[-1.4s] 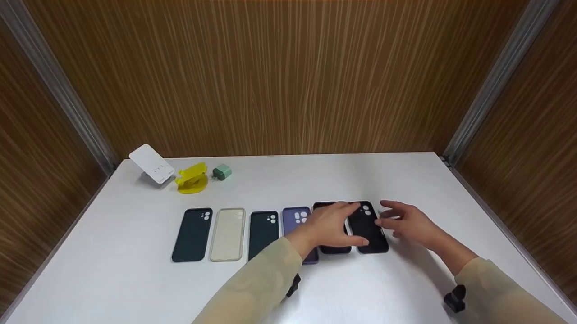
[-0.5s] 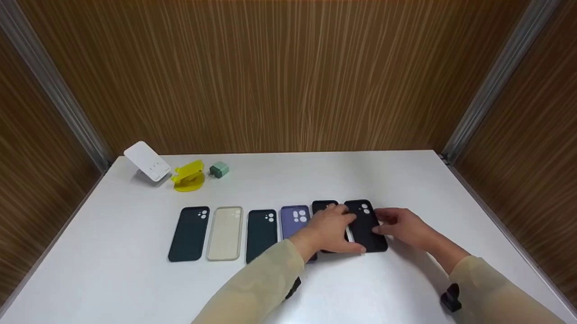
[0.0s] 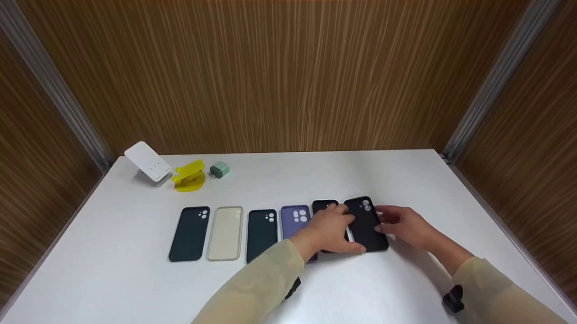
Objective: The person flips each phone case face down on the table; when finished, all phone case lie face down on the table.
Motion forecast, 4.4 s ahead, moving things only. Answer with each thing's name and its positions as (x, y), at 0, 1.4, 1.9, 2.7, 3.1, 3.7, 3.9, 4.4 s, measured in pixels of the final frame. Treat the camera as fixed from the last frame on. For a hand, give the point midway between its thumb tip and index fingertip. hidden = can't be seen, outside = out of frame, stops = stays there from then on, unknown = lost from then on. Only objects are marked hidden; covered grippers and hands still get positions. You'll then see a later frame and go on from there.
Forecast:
left hand: (364, 231) (380, 224) (381, 224) (379, 216) (377, 215) (371, 207) stops
right hand: (378, 215) (385, 212) (383, 210) (377, 207) (377, 203) (372, 203) stops

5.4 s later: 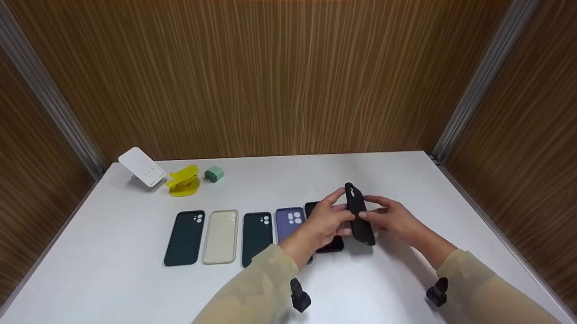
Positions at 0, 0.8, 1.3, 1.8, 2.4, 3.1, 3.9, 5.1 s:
left hand: (355, 200) (353, 206) (353, 210) (353, 213) (354, 215) (335, 201) (320, 221) (320, 227)
right hand: (366, 203) (372, 203) (373, 206) (374, 211) (375, 213) (372, 210) (343, 222) (341, 230)

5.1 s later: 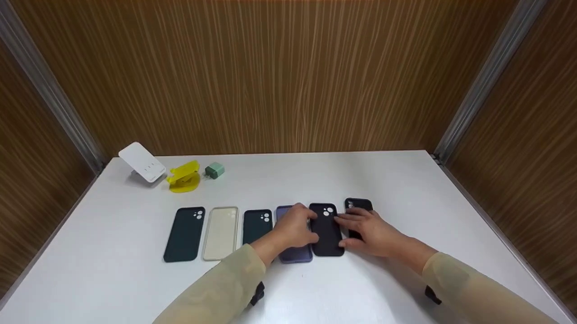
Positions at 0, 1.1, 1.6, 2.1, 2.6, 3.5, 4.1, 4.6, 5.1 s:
black phone case with diagonal camera holes: (326, 229) (329, 227) (330, 225) (331, 226) (333, 224) (338, 225) (342, 219) (343, 214) (342, 210)
left hand: (320, 225) (325, 215) (326, 214) (331, 212) (336, 212) (344, 214) (343, 208) (343, 204) (339, 201)
right hand: (342, 228) (343, 228) (341, 228) (340, 210) (341, 207) (341, 207) (348, 201) (351, 196) (353, 193)

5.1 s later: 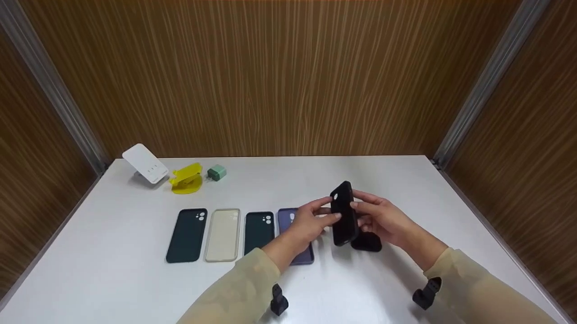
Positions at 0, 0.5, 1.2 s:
left hand: (341, 204) (328, 202) (326, 207)

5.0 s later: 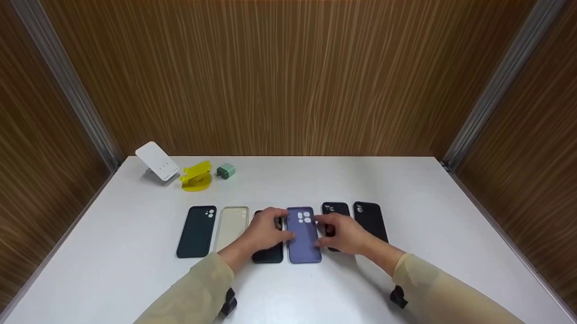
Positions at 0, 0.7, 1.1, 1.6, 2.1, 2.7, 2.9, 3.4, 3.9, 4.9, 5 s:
purple phone case: (304, 235) (304, 235) (303, 235) (305, 233) (306, 232) (306, 232) (308, 231) (310, 229) (312, 227) (317, 228) (317, 228)
left hand: (297, 222) (298, 225) (295, 224) (298, 219) (299, 217) (300, 216) (303, 214) (308, 213) (316, 213) (322, 216) (322, 216)
right hand: (318, 229) (319, 230) (319, 232) (319, 233) (318, 232) (317, 229) (316, 225) (319, 214) stops

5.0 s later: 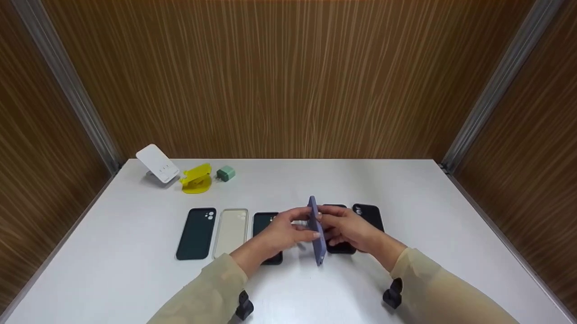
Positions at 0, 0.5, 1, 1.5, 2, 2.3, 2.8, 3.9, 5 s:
purple phone case: (316, 230) (317, 228) (317, 222) (313, 219) (310, 217) (310, 217) (310, 217) (307, 223) (306, 228)
left hand: (321, 218) (320, 216) (321, 213) (312, 211) (306, 207) (306, 207) (304, 209) (300, 213) (301, 217)
right hand: (319, 212) (322, 209) (325, 204) (325, 204) (327, 203) (329, 203) (329, 205) (324, 210) (323, 214)

